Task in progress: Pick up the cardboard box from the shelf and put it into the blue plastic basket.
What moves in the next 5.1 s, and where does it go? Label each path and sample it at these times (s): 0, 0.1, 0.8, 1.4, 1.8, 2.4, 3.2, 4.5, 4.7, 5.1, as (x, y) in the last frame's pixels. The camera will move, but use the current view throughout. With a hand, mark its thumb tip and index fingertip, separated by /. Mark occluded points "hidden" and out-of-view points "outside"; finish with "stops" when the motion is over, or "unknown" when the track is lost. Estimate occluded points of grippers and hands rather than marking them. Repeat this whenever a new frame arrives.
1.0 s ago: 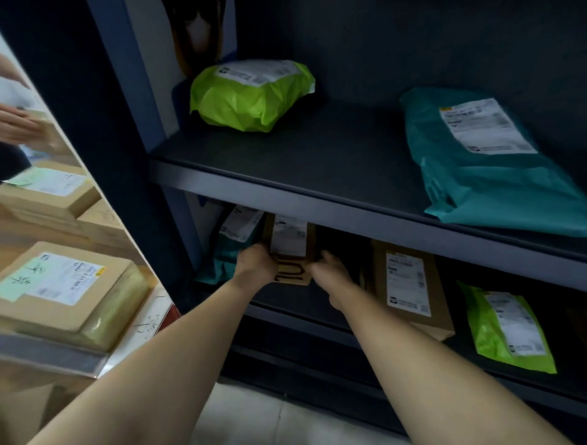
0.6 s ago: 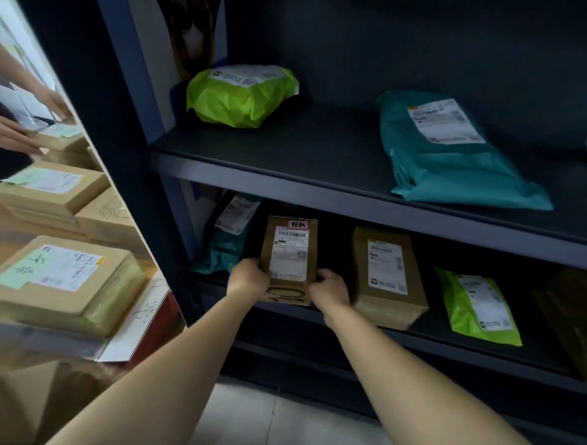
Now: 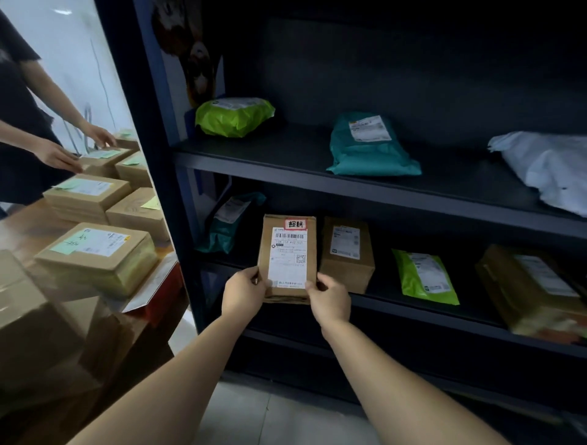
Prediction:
small brown cardboard box with white label and red sticker: (288, 258) (294, 263) (419, 381) outside hidden hidden hidden hidden hidden hidden
left hand: (267, 279)/(264, 268) (272, 284)/(267, 272) (376, 406)/(370, 362) outside unknown
right hand: (308, 280)/(316, 271) (315, 286)/(325, 276) outside/(457, 426) outside unknown

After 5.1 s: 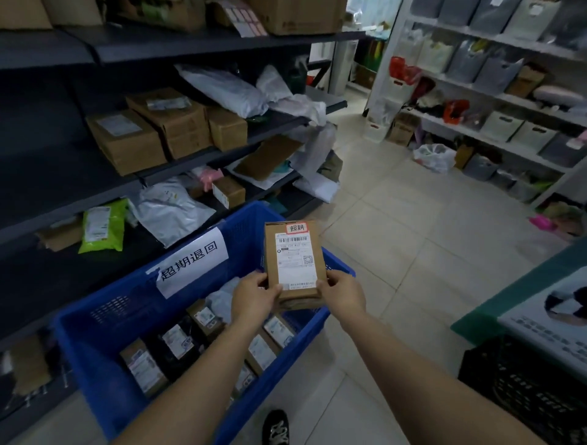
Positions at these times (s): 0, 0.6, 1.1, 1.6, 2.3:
small brown cardboard box with white label and red sticker: (295, 262) (295, 243) (297, 260) (293, 291) (296, 313)
left hand: (282, 283)/(275, 274) (291, 258)/(283, 258) (300, 277)/(303, 275) (293, 304)/(296, 308) (301, 322)/(301, 325)
right hand: (320, 278)/(317, 272) (311, 245)/(311, 249) (316, 259)/(317, 260) (310, 288)/(309, 292) (309, 314)/(310, 316)

